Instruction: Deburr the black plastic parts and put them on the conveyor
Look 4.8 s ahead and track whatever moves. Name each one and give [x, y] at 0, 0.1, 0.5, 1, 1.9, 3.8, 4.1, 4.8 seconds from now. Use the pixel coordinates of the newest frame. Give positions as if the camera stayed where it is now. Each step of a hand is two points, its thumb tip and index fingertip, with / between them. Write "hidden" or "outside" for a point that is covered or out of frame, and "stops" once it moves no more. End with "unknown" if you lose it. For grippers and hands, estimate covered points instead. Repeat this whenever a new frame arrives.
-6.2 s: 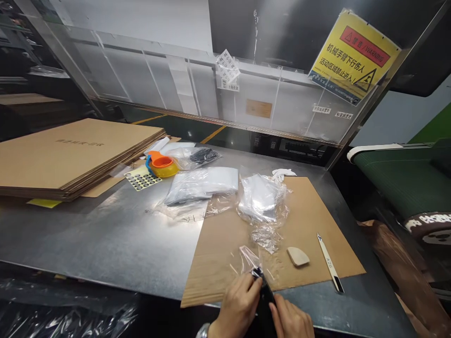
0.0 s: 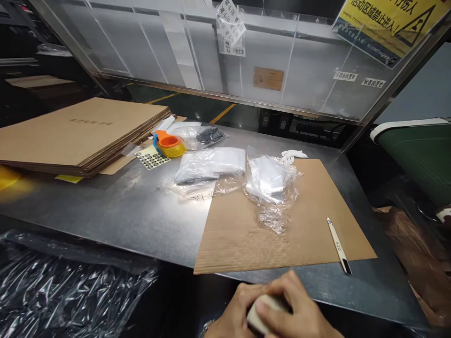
black plastic housing: hidden [256, 315] [260, 292] [256, 293] [258, 291] [203, 279] [243, 276] [251, 288]
beige wedge-shaped deburring block: [265, 313] [269, 300] [274, 278] [270, 285] [260, 301] [308, 246] stops
right hand: [267, 322]/[256, 300] [268, 323]/[256, 291] [277, 289]/[271, 265] unknown

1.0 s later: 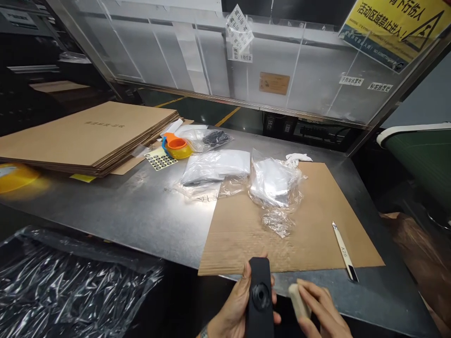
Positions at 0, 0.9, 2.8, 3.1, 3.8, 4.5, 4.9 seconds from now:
black plastic housing: [260, 298] [263, 296] [208, 280] [247, 279] [256, 292] [265, 312] [267, 313]
beige wedge-shaped deburring block: [274, 290] [265, 306] [313, 251] stops
left hand: [249, 259]/[264, 252] [255, 253]/[275, 255] [208, 253]/[205, 240] [241, 259]/[234, 240] [246, 266]/[257, 252] [260, 283]/[281, 307] [262, 283]/[281, 306]

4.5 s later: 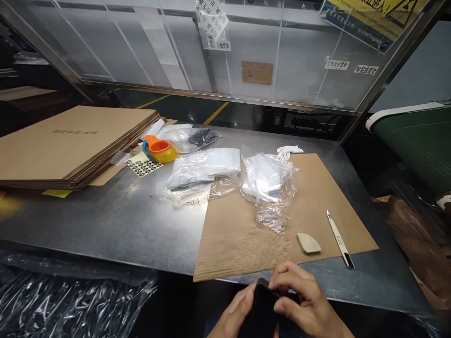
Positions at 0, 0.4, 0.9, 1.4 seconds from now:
black plastic housing: [259, 315] [262, 315] [266, 309] [257, 303]
left hand: [253, 285]/[277, 305] [255, 284]/[277, 304] [261, 281]/[280, 292] [251, 267]/[272, 269]
right hand: [276, 311]/[268, 296] [279, 307]/[276, 304] [283, 301]/[277, 297] [335, 232]/[336, 228]

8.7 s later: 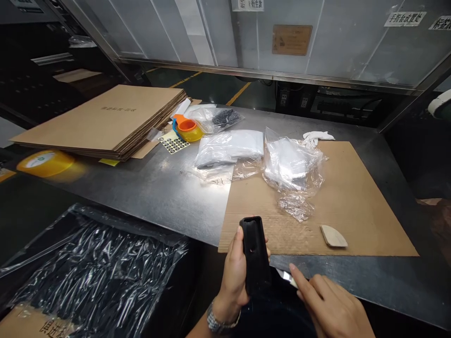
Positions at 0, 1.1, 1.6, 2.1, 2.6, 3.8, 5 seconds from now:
black plastic housing: [256, 256] [267, 263] [265, 261] [263, 263] [272, 268] [281, 282] [290, 304]
cream-handled utility knife: [294, 282] [297, 289] [300, 287] [300, 286] [300, 287] [294, 296] [315, 262]
left hand: [243, 225]/[267, 240] [255, 230]/[273, 239] [249, 231]/[266, 229] [245, 235]/[257, 223] [260, 233]/[281, 248] [281, 249]/[287, 267] [288, 260]/[310, 298]
right hand: [305, 294]/[293, 267] [280, 293]/[287, 306] [281, 284]/[285, 306] [283, 281]/[283, 300] [280, 295]/[291, 301] [276, 305]/[289, 302] [295, 266]/[304, 275]

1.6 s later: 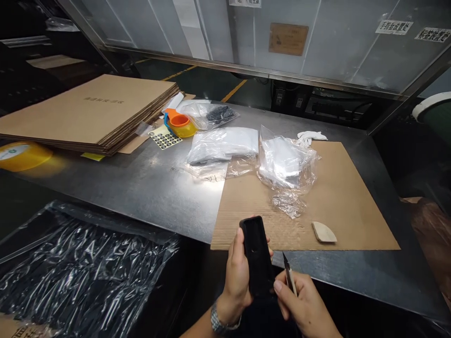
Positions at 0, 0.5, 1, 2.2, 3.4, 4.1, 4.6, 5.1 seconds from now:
black plastic housing: [258, 256] [255, 261] [264, 268] [277, 278] [293, 306] [295, 306] [304, 277] [280, 283]
cream-handled utility knife: [291, 281] [292, 279] [292, 281] [286, 289] [307, 257] [312, 253] [334, 289] [302, 268]
left hand: [243, 227]/[260, 226] [238, 231]/[251, 220] [254, 230]/[274, 244] [274, 244]/[280, 262] [281, 256]/[301, 291] [282, 255]/[298, 283] [258, 230]/[280, 233] [277, 262]/[269, 238]
right hand: [274, 278]/[276, 299] [276, 275]/[275, 294] [272, 289]/[282, 295] [268, 298]/[280, 295] [287, 261]/[296, 269] [293, 250]/[297, 265] [313, 288]/[303, 261] [310, 271]/[295, 267]

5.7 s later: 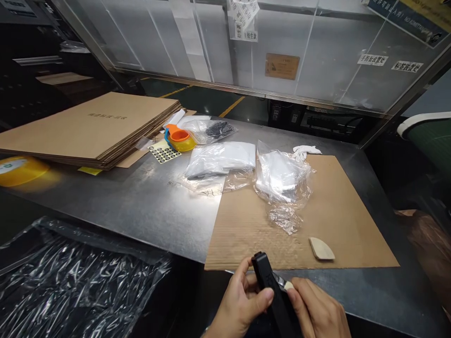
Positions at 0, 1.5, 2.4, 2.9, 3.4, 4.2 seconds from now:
black plastic housing: [273, 295] [275, 305] [257, 259] [275, 225] stops
cream-handled utility knife: [289, 286] [288, 283] [340, 233] [345, 244] stops
left hand: [275, 290]/[265, 265] [278, 302]/[271, 270] [251, 251]/[259, 256] unknown
right hand: [291, 292]/[287, 299] [291, 286]/[287, 293] [341, 237]/[340, 239] [292, 201]/[289, 205] [282, 196]/[285, 197] [292, 186]/[297, 196]

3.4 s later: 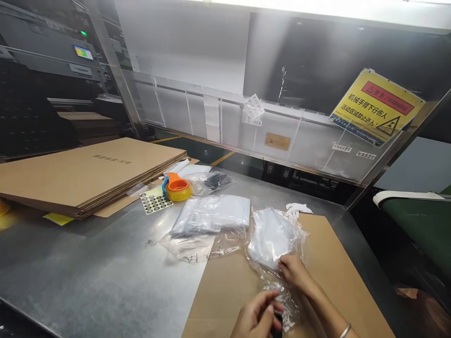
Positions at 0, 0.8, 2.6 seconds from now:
small clear plastic bag: [279, 261] [286, 269] [248, 325]
left hand: [276, 299]/[280, 286] [298, 273]/[292, 281] outside
right hand: [275, 266]/[279, 267] [288, 262]/[294, 273] unknown

